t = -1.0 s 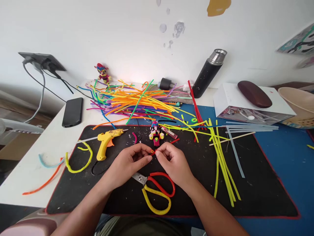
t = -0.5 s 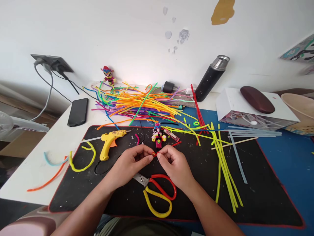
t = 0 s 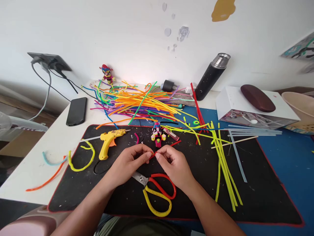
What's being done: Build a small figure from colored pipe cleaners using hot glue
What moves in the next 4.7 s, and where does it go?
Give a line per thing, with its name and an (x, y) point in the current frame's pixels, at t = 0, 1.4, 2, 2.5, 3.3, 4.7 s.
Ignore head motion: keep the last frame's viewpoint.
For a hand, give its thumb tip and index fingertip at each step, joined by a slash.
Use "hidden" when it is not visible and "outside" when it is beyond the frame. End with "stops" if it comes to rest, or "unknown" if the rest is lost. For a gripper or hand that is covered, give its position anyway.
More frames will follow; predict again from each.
left hand: (153, 152)/(153, 158) (156, 154)/(155, 157) (158, 154)/(158, 155) (158, 152)/(157, 148) (157, 153)/(157, 149) (154, 153)/(153, 154)

